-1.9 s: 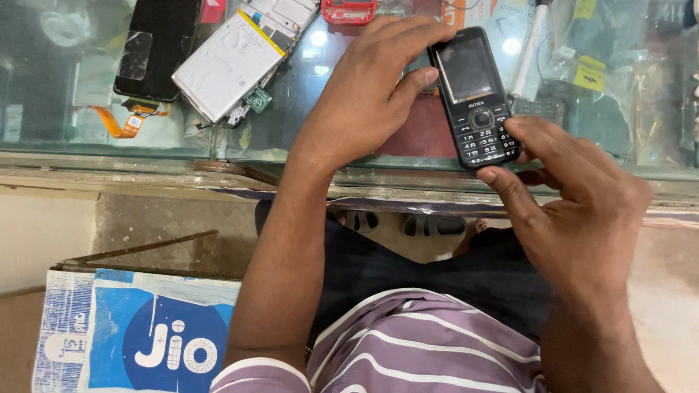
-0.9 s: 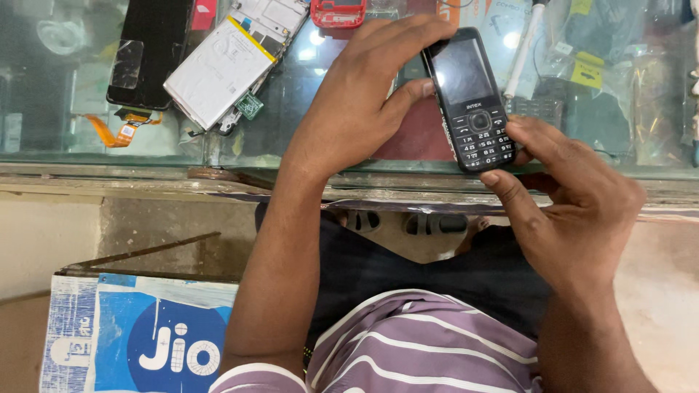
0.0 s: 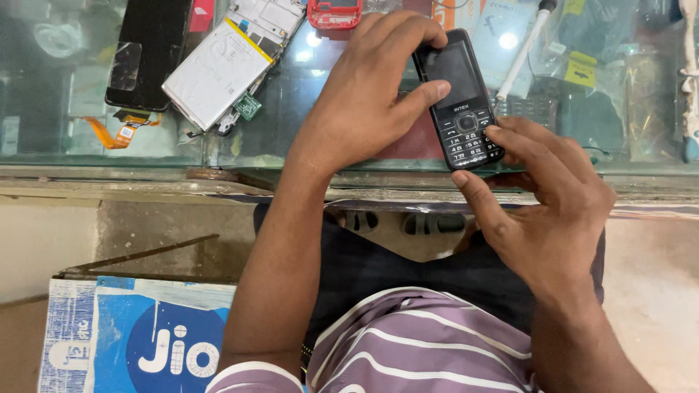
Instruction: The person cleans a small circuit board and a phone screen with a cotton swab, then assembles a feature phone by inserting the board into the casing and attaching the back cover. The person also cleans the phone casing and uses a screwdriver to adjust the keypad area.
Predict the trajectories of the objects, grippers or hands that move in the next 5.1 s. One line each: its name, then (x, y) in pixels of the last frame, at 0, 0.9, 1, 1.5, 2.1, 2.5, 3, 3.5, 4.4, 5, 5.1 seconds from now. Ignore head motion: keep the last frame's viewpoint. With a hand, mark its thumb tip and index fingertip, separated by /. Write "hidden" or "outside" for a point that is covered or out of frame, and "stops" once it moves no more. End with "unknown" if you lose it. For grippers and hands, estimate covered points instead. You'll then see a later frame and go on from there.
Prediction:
black keypad feature phone: (459, 100) (428, 63) (428, 60) (445, 72) (474, 85) (464, 97) (471, 106) (466, 122) (474, 128) (501, 103) (500, 108)
left hand: (438, 90)/(439, 41) (398, 50)/outside (391, 46)/outside (410, 70)/(403, 39) (450, 117)/(441, 92) (459, 139)/(453, 99) (463, 140)/(452, 118) (439, 147)/(448, 133) (444, 154)/(458, 141) (459, 119)/(450, 79) (459, 120)/(447, 68)
right hand: (465, 175)/(493, 130) (470, 117)/(480, 73) (470, 109)/(481, 69) (486, 101)/(500, 75) (510, 87)/(532, 71) (494, 108)/(519, 92) (485, 130)/(525, 78) (491, 153)/(518, 103) (490, 160)/(526, 65) (503, 123)/(550, 74) (508, 116)/(539, 85)

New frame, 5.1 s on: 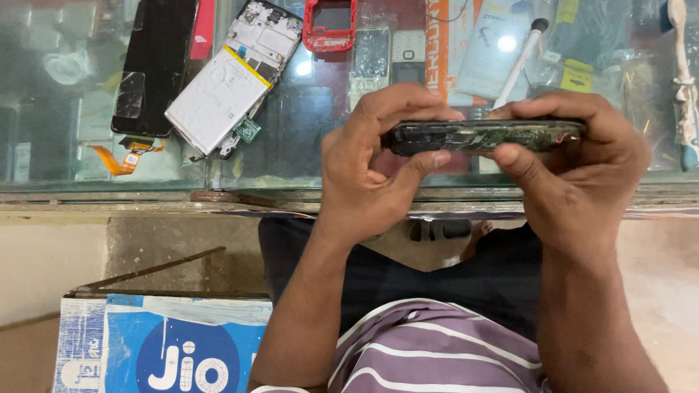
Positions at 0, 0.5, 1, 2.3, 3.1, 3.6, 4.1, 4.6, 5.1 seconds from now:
black keypad feature phone: (486, 135) (497, 136) (495, 135) (484, 111) (482, 109) (478, 109) (475, 108) (481, 112) (486, 120)
left hand: (447, 149)/(431, 103) (452, 154)/(443, 116) (452, 153)/(441, 116) (454, 137)/(431, 74) (424, 121)/(413, 63) (427, 121)/(423, 65) (423, 121)/(420, 67) (437, 138)/(428, 82) (443, 146)/(432, 92)
right hand: (496, 140)/(523, 109) (510, 140)/(537, 122) (503, 134)/(535, 130) (504, 121)/(550, 70) (506, 115)/(546, 61) (501, 116)/(545, 53) (522, 108)/(547, 54) (520, 114)/(541, 71) (500, 126)/(541, 89)

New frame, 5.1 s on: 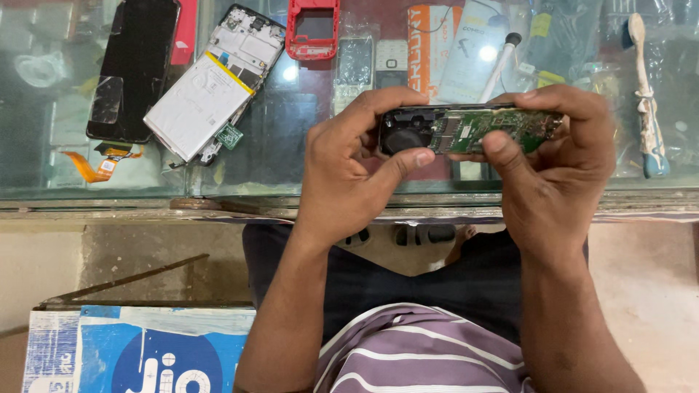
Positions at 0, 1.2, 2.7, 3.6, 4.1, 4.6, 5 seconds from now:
black keypad feature phone: (472, 130) (472, 131) (463, 141) (404, 146) (402, 153) (427, 142) (454, 148)
left hand: (430, 154)/(420, 101) (432, 155)/(421, 106) (410, 133)/(376, 101) (377, 112)/(368, 97) (385, 115)/(372, 99) (400, 123)/(393, 88) (450, 133)/(440, 92)
right hand: (484, 136)/(522, 101) (476, 142)/(524, 99) (472, 156)/(497, 141) (421, 200)/(445, 106) (423, 187)/(443, 109) (435, 158)/(433, 106) (480, 115)/(457, 125)

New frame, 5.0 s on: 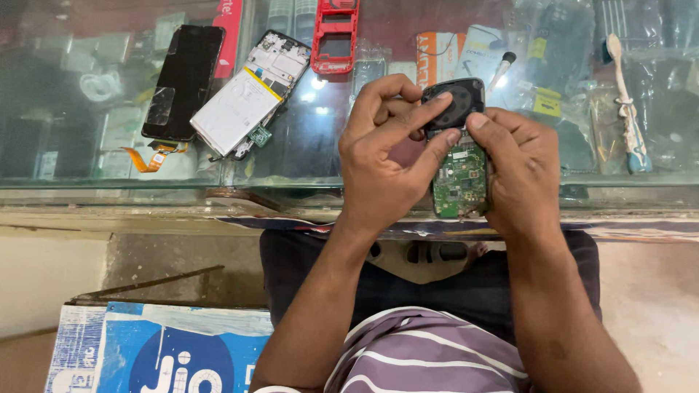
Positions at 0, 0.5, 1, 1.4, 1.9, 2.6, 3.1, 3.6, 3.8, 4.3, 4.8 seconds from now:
black keypad feature phone: (458, 147) (470, 137) (475, 140) (480, 134) (494, 135) (486, 136) (478, 136) (472, 135) (468, 137) (463, 140) (464, 123)
red and black phone back cover: (335, 33) (347, 14) (378, 74) (419, 133) (459, 142) (481, 141) (481, 136) (475, 135) (474, 137) (475, 143) (475, 127)
left hand: (455, 134)/(446, 98) (374, 45)/(345, 24) (378, 125)/(355, 83) (405, 176)/(410, 154) (454, 199)/(425, 154) (466, 195)/(439, 148) (469, 193)/(441, 147) (461, 191)/(434, 149) (459, 187)/(434, 152) (463, 184)/(441, 164) (498, 122)/(466, 106)
right hand: (480, 120)/(460, 129) (493, 106)/(468, 121) (498, 107)/(472, 119) (503, 109)/(479, 101) (498, 118)/(476, 106) (525, 109)/(483, 94) (508, 113)/(476, 101) (501, 122)/(474, 107) (502, 126)/(475, 108) (501, 130)/(479, 122) (497, 130)/(481, 122)

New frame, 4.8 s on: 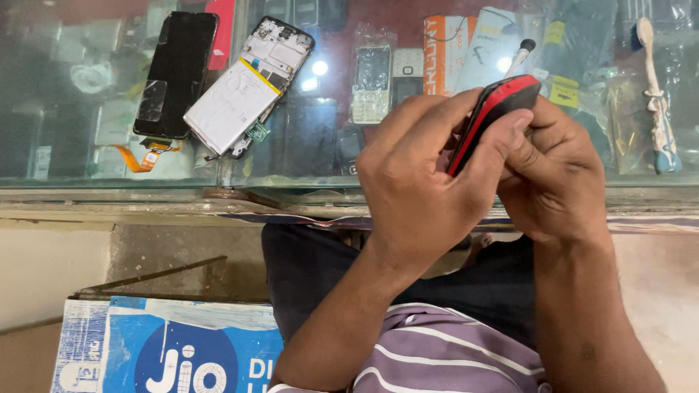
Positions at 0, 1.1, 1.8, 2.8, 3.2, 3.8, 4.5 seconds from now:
black keypad feature phone: (478, 120) (495, 121) (477, 135) (441, 143) (448, 147) (454, 144) (455, 140)
red and black phone back cover: (491, 127) (498, 131) (478, 146) (447, 164) (448, 179) (458, 188) (460, 181)
left hand: (520, 121)/(482, 102) (456, 162)/(453, 131) (440, 164)/(421, 139) (428, 177)/(406, 140) (435, 185)/(420, 156) (464, 201)/(458, 169) (436, 187)/(426, 163)
right hand: (515, 126)/(496, 118) (516, 141)/(552, 82) (484, 162)/(510, 127) (452, 153)/(466, 126) (452, 167)/(465, 137) (451, 175)/(458, 151) (456, 176)/(482, 140)

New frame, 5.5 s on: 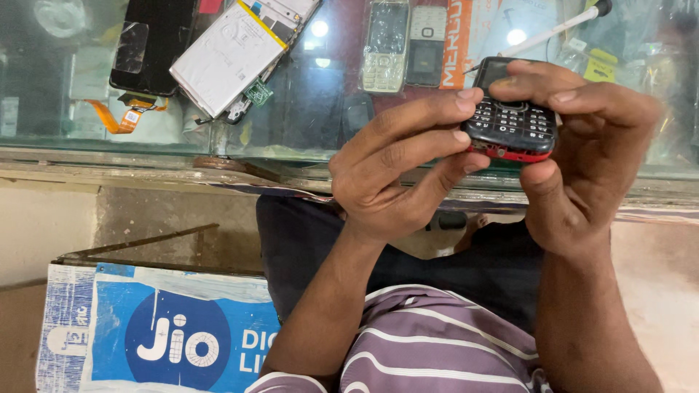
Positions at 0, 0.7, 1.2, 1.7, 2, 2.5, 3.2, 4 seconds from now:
black keypad feature phone: (511, 106) (511, 108) (522, 109) (527, 110) (524, 111) (522, 113) (525, 114) (529, 117)
red and black phone back cover: (518, 155) (516, 160) (527, 157) (528, 160) (527, 163) (531, 166) stops
left hand: (483, 163)/(463, 140) (492, 166)/(467, 147) (508, 165)/(484, 139) (517, 169)/(494, 158) (513, 172)/(519, 170) (508, 172)/(519, 160) (502, 172)/(520, 158) (498, 172)/(515, 163)
right hand: (529, 179)/(550, 112) (528, 175)/(565, 144) (527, 165)/(571, 142) (525, 171)/(579, 150) (521, 169)/(573, 152) (525, 162)/(572, 152) (531, 170)/(575, 154) (538, 171)/(580, 155)

